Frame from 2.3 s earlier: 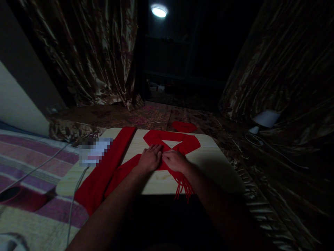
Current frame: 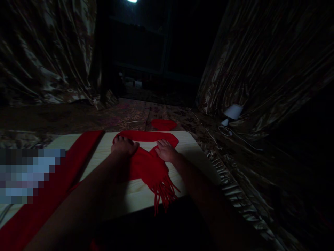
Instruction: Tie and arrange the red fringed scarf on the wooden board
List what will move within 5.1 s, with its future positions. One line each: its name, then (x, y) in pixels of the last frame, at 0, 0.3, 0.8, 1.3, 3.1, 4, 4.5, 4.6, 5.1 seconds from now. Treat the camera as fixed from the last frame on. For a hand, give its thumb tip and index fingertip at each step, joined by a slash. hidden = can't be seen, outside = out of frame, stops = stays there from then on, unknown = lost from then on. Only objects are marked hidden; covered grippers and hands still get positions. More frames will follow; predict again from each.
red fringed scarf: (146, 159) (146, 159) (146, 158) (145, 159) (139, 156) (139, 158) (155, 160) stops
right hand: (156, 149)/(157, 141) (156, 148)/(162, 142) (156, 149)/(167, 139) (157, 144)/(164, 141) (143, 169)/(143, 167) (142, 170)/(141, 168) unknown

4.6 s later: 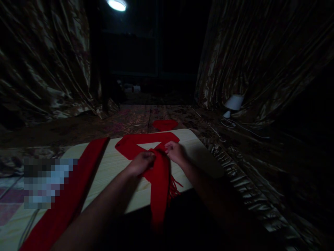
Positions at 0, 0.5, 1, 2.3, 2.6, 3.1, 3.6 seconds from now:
left hand: (159, 156)/(155, 160) (151, 165)/(152, 159) (153, 169)/(153, 158) (155, 167)/(154, 156) stops
right hand: (167, 148)/(161, 147) (152, 187)/(152, 174) (154, 199)/(155, 187) (202, 152)/(198, 153) (201, 150)/(200, 152) unknown

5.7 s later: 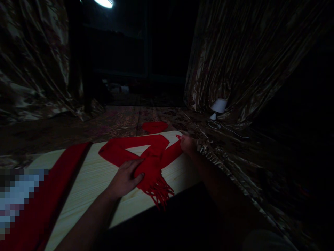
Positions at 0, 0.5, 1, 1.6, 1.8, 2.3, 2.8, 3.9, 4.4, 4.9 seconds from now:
red fringed scarf: (152, 160) (152, 160) (150, 160) (146, 160) (147, 161) (143, 162) stops
left hand: (143, 173)/(143, 160) (143, 173)/(146, 162) (143, 174)/(145, 163) (136, 175)/(140, 163) (136, 172)/(138, 163) (123, 163)/(122, 164) (116, 172)/(118, 169) (115, 171)/(118, 171) (115, 171)/(118, 172) (116, 173)/(120, 168)
right hand: (183, 141)/(182, 139) (183, 141)/(183, 140) (179, 143)/(178, 143) (164, 151)/(168, 146) (165, 150)/(169, 145) (180, 150)/(178, 148) (176, 149)/(177, 150) (176, 158)/(176, 157) (176, 158)/(176, 157) (175, 161)/(176, 159)

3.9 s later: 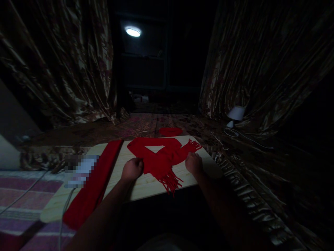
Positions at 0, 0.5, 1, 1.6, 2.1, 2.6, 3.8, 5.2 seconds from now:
left hand: (141, 161)/(142, 162) (141, 161)/(142, 163) (141, 163)/(144, 160) (143, 165)/(150, 157) (146, 164)/(150, 160) (142, 162)/(144, 159) (145, 165)/(147, 157) (142, 163)/(144, 159)
right hand: (189, 157)/(188, 157) (188, 157)/(189, 157) (188, 160)/(188, 159) (151, 165)/(151, 157) (161, 173)/(158, 172) (183, 162)/(179, 160) (172, 160)/(168, 154) (169, 169)/(172, 162)

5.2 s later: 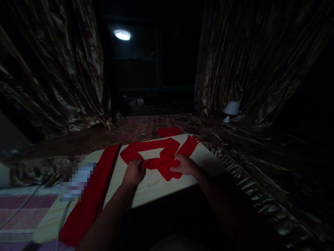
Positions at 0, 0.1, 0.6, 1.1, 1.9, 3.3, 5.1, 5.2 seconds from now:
red fringed scarf: (164, 160) (165, 159) (166, 156) (166, 143) (161, 145) (159, 146) (159, 147) (158, 142)
left hand: (143, 167)/(145, 162) (142, 167)/(144, 162) (141, 167)/(143, 164) (137, 163)/(137, 162) (137, 162)/(134, 158) (133, 162)/(134, 158) (135, 151)/(136, 152) (133, 149)/(134, 150)
right hand: (171, 170)/(173, 162) (172, 169)/(174, 163) (175, 165)/(176, 159) (192, 145)/(193, 144) (178, 158)/(172, 154) (156, 185)/(158, 181) (173, 146)/(170, 139) (172, 143)/(170, 134)

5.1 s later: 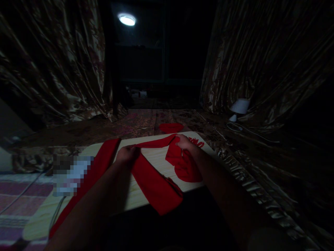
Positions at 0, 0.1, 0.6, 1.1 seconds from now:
red fringed scarf: (161, 144) (159, 138) (158, 134) (158, 143)
left hand: (135, 147)/(136, 148) (133, 145)/(134, 146) (133, 145)/(133, 143) (143, 148)/(137, 138)

